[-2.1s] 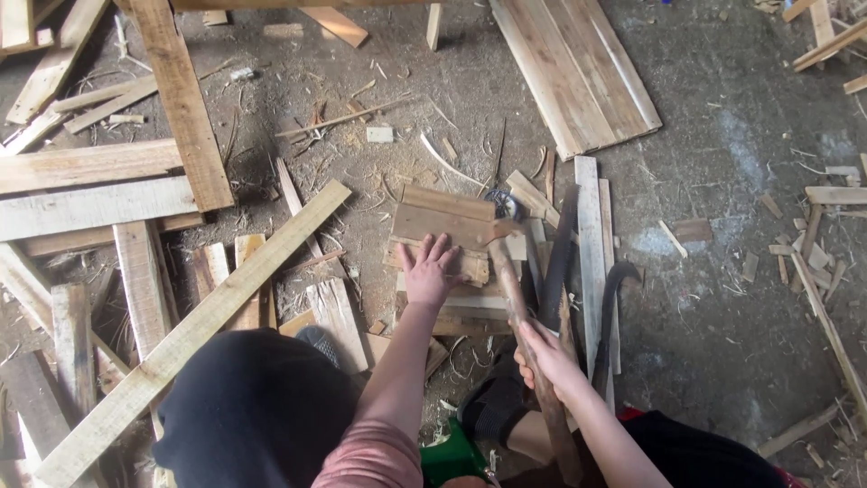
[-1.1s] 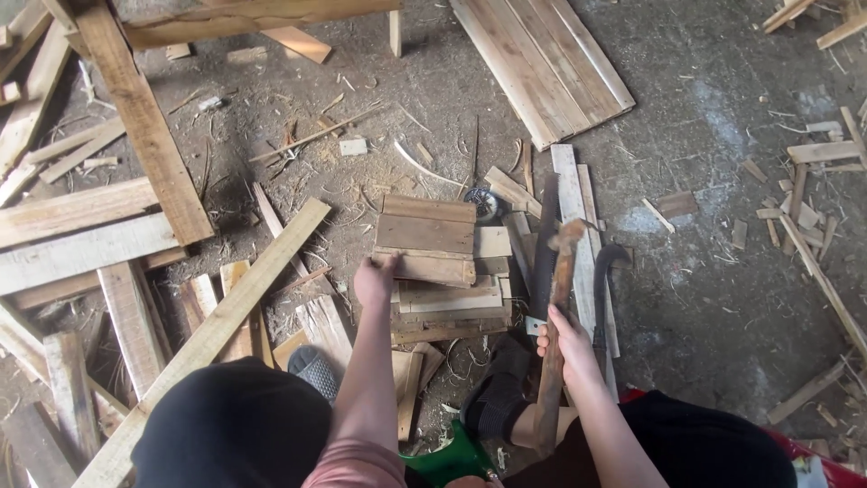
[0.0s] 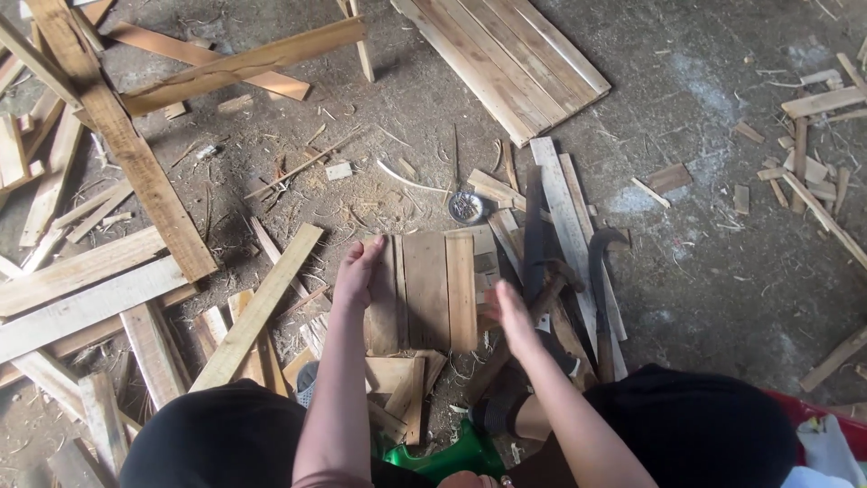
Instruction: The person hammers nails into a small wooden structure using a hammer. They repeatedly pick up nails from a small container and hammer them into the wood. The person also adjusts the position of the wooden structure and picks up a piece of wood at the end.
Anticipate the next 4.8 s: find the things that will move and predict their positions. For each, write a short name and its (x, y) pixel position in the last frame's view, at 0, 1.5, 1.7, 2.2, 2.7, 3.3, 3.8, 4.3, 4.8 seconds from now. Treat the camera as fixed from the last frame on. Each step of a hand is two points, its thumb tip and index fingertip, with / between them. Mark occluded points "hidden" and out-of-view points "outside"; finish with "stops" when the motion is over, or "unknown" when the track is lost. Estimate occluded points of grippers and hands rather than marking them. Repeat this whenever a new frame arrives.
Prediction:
small metal nail: hidden hidden hidden hidden hidden (470, 207) (469, 251) (445, 259) (445, 262)
left hand: (379, 241)/(376, 244) (448, 282)/(429, 251) (448, 282)/(427, 248) (448, 282)/(426, 249) (448, 281)/(425, 247) (445, 278)/(427, 249) (446, 280)/(424, 244) (445, 279)/(442, 262) (449, 272)/(448, 268)
right hand: (496, 278)/(498, 283) (483, 230)/(479, 221) (476, 233)/(475, 218) (480, 223)/(476, 221) (472, 226)/(472, 226) (477, 199)/(477, 199) (472, 252)/(467, 247) (456, 259)/(457, 242) (457, 266)/(450, 248)

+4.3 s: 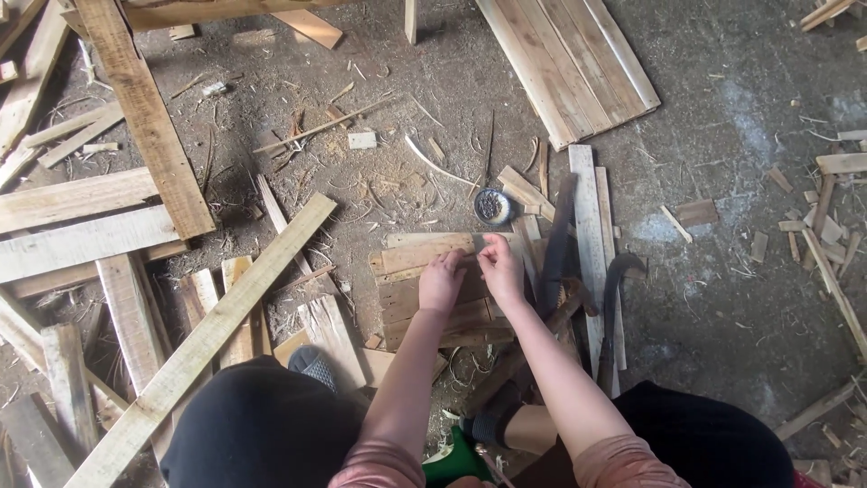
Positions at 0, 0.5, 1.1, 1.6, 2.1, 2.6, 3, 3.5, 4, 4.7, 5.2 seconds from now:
wooden-handled claw hammer: (518, 358) (518, 358) (518, 358) (533, 354) (569, 346) (523, 346) (525, 345) (526, 345) (515, 352) (517, 345) (520, 341)
right hand: (481, 258)/(485, 240) (480, 265)/(476, 245) (479, 268)/(483, 237) (535, 336)/(549, 338) (567, 310)/(566, 316) (518, 313)/(505, 323) (518, 310)/(505, 320) (519, 310)/(505, 317) (509, 317)/(497, 327) (513, 313)/(501, 325) (516, 311)/(504, 318)

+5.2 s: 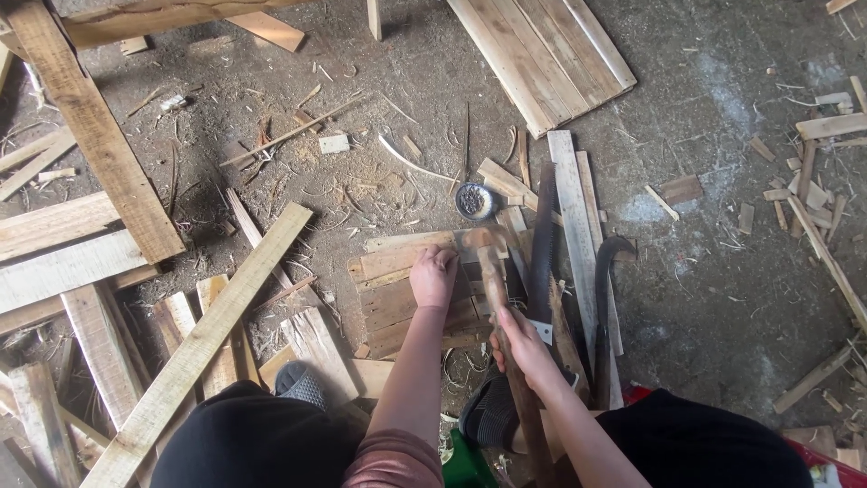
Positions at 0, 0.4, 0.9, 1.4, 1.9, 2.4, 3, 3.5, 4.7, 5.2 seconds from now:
wooden-handled claw hammer: (508, 342) (504, 343) (505, 344) (511, 338) (521, 342) (521, 342) (512, 335) (515, 326) stops
small wooden slat panel: (415, 298) (414, 299) (415, 300) (413, 292) (416, 290) (418, 285) (421, 275) stops
left hand: (456, 261)/(453, 261) (456, 262)/(453, 263) (455, 262)/(451, 263) (456, 261)/(451, 262) (441, 260)/(429, 238) (430, 252)/(424, 230) (445, 240)/(443, 227) (445, 246)/(444, 226) (449, 246)/(445, 225) (476, 267)/(464, 243)
right hand: (502, 310)/(490, 317) (499, 311)/(487, 321) (498, 309)/(487, 321) (504, 312)/(492, 322) (516, 304)/(503, 317) (516, 307)/(503, 322) (508, 305)/(493, 320) (504, 289)/(495, 303) (501, 299)/(493, 312) (505, 291)/(495, 306)

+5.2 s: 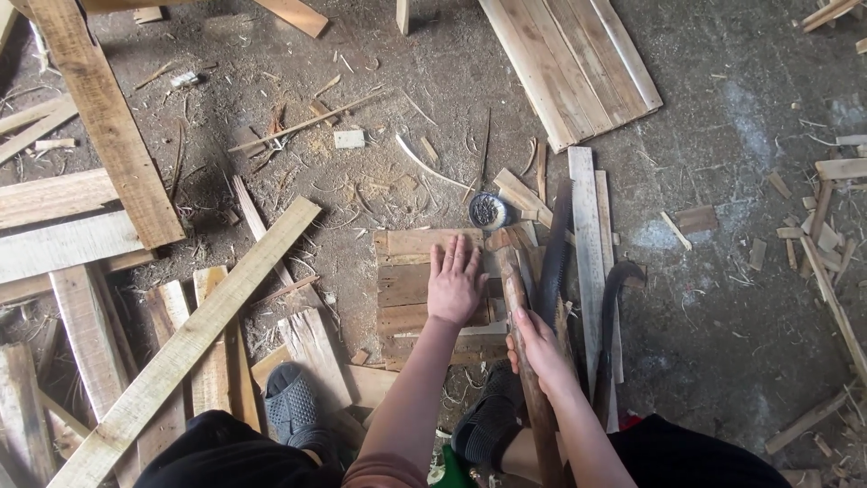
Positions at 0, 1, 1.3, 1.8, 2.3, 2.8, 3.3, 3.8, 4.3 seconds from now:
left hand: (488, 276)/(477, 250) (492, 277)/(480, 249) (492, 278)/(481, 249) (490, 275)/(479, 245) (487, 277)/(479, 244) (482, 279)/(473, 243) (480, 276)/(472, 238) stops
right hand: (518, 307)/(505, 319) (516, 314)/(507, 319) (518, 311)/(506, 322) (526, 313)/(511, 319) (525, 313)/(512, 324) (519, 312)/(511, 317) (523, 316)/(509, 319) (537, 312)/(522, 315) (522, 310)/(514, 317)

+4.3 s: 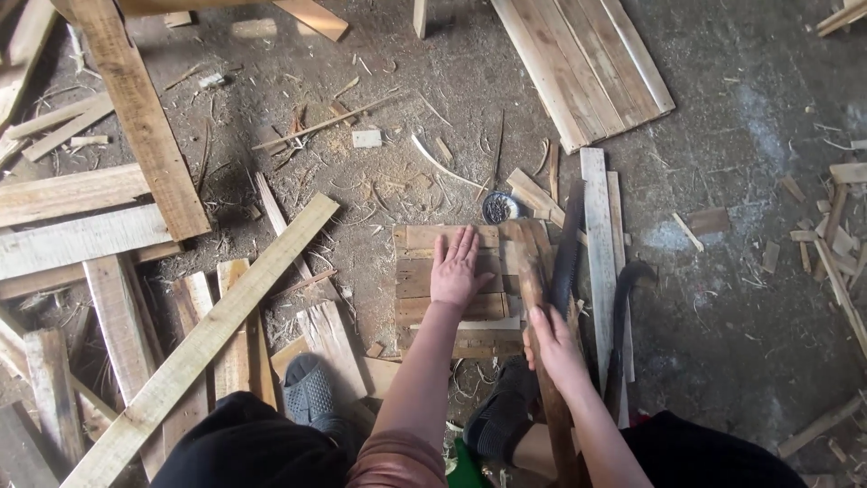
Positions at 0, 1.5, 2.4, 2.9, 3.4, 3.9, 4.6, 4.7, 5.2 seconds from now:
wooden-handled claw hammer: (542, 339) (534, 346) (532, 350) (529, 346) (534, 352) (539, 367) (535, 362) (531, 347) (548, 348)
right hand: (531, 311)/(523, 318) (533, 311)/(523, 320) (529, 316)/(516, 321) (521, 309)/(515, 316) (524, 308)/(516, 320) (537, 325)/(520, 340) (529, 322)/(522, 332) (518, 309)/(521, 316) (538, 302)/(527, 314)

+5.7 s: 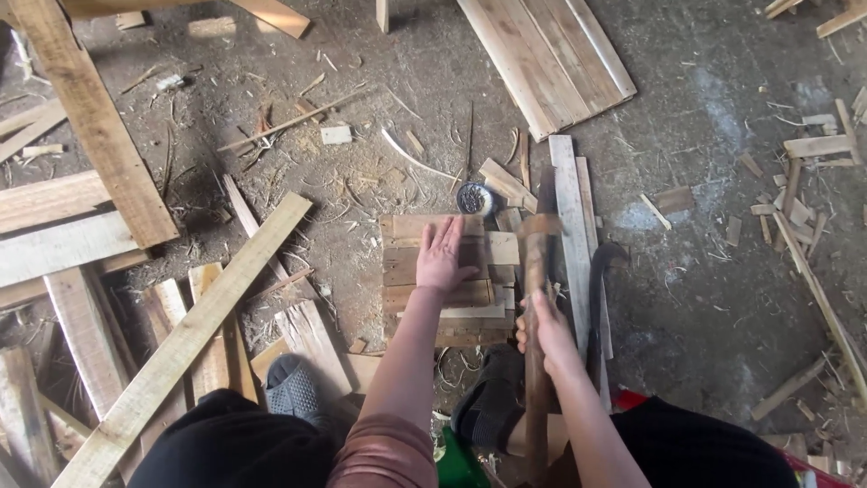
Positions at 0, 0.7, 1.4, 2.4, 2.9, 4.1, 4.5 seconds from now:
wooden-handled claw hammer: (535, 336) (577, 311) (585, 321) stops
small wooden slat panel: (433, 263) (413, 262) (422, 246) (460, 283) (485, 277) (422, 231) (413, 258)
left hand: (478, 274)/(458, 217) (363, 268)/(337, 251) (393, 260)/(378, 261) (394, 276)/(403, 236) (413, 306)/(437, 276) (376, 247)/(357, 214) (379, 261)/(365, 246)
right hand: (536, 289)/(522, 304) (565, 300)/(580, 292) (482, 261)/(478, 264) (566, 255)/(573, 239) (564, 222)/(560, 211) (522, 217)/(535, 185) (547, 223)/(558, 189)

